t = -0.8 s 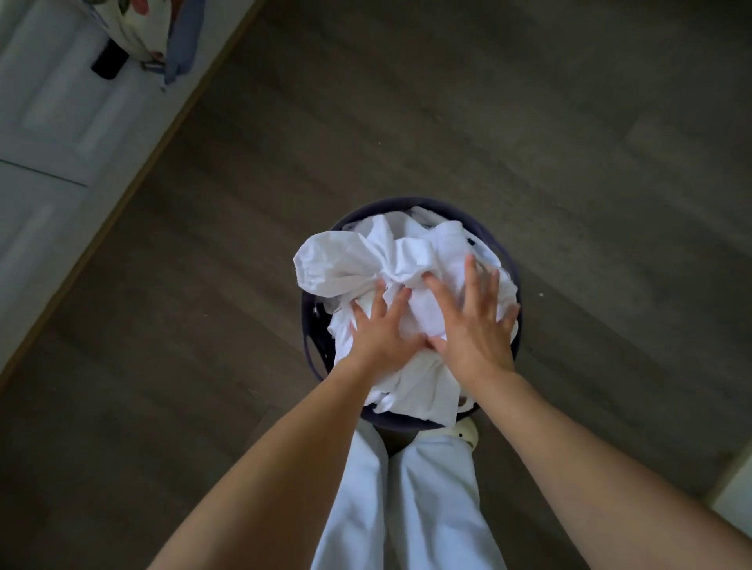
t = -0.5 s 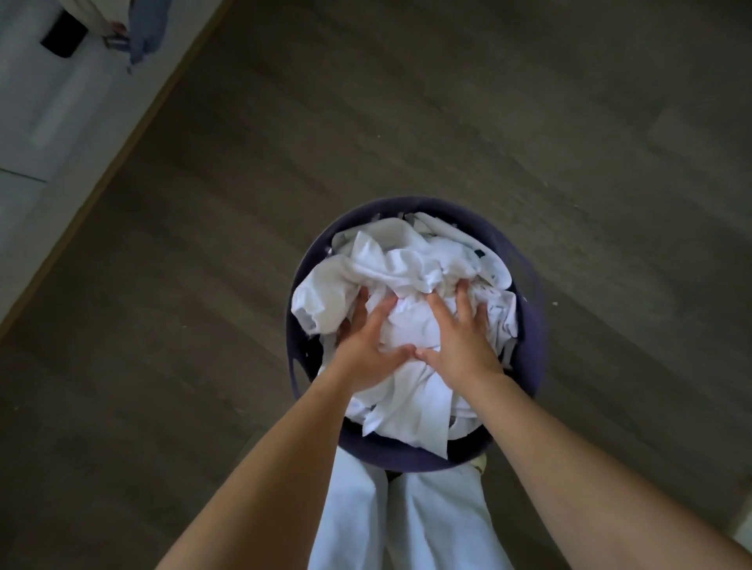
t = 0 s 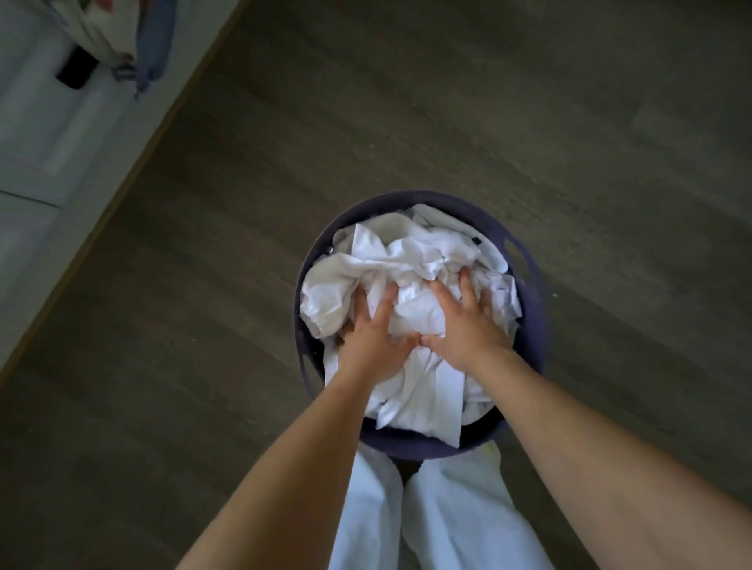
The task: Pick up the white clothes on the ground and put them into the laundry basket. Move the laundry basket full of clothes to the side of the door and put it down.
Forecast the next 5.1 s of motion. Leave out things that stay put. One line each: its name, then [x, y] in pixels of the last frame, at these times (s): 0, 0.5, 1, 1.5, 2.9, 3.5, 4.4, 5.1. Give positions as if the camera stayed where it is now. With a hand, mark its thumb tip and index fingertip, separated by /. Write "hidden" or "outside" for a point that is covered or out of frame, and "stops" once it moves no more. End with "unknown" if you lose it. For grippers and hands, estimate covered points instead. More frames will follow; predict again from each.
purple plastic laundry basket: [419, 324] [419, 324] [419, 324] [419, 301] [411, 317] [409, 311] [436, 326] hidden
bundle of white clothes: [412, 313] [408, 320] [408, 320] [411, 285] [407, 291] [404, 283] [443, 282] hidden
left hand: [421, 333]/[393, 280] [355, 365]/[338, 334] [335, 378]/[287, 338] [335, 332]/[313, 291] [324, 338]/[324, 315] [321, 324]/[345, 322] [334, 335]/[370, 336] unknown
right hand: [419, 332]/[432, 275] [499, 387]/[497, 328] [507, 373]/[536, 355] [504, 318]/[513, 282] [503, 339]/[485, 330] [500, 334]/[481, 340] [530, 355]/[510, 342] unknown

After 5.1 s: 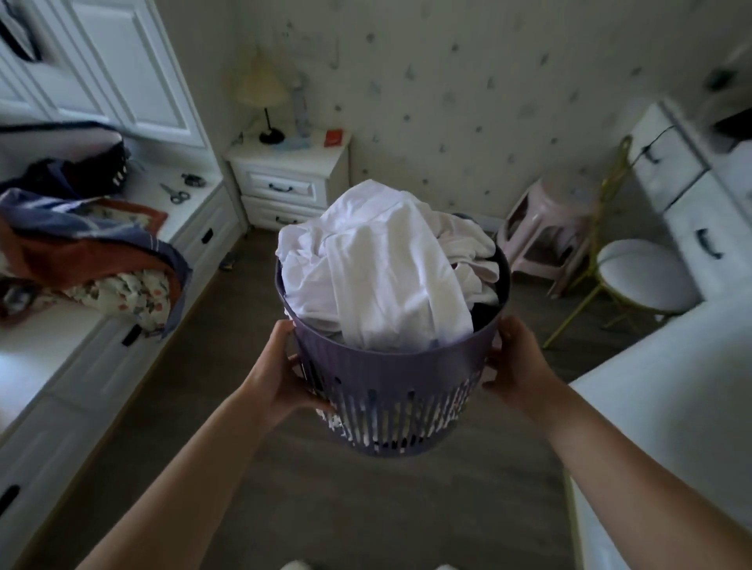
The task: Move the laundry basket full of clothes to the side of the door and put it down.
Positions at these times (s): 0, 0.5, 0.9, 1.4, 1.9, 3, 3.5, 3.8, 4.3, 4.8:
purple plastic laundry basket: [391, 335] [523, 366] hidden hidden hidden hidden hidden outside hidden hidden
bundle of white clothes: [385, 266] [634, 236] hidden hidden hidden hidden hidden hidden hidden hidden
left hand: [303, 324]/[328, 324] [408, 253]/[437, 274] outside unknown
right hand: [493, 323]/[477, 326] outside unknown

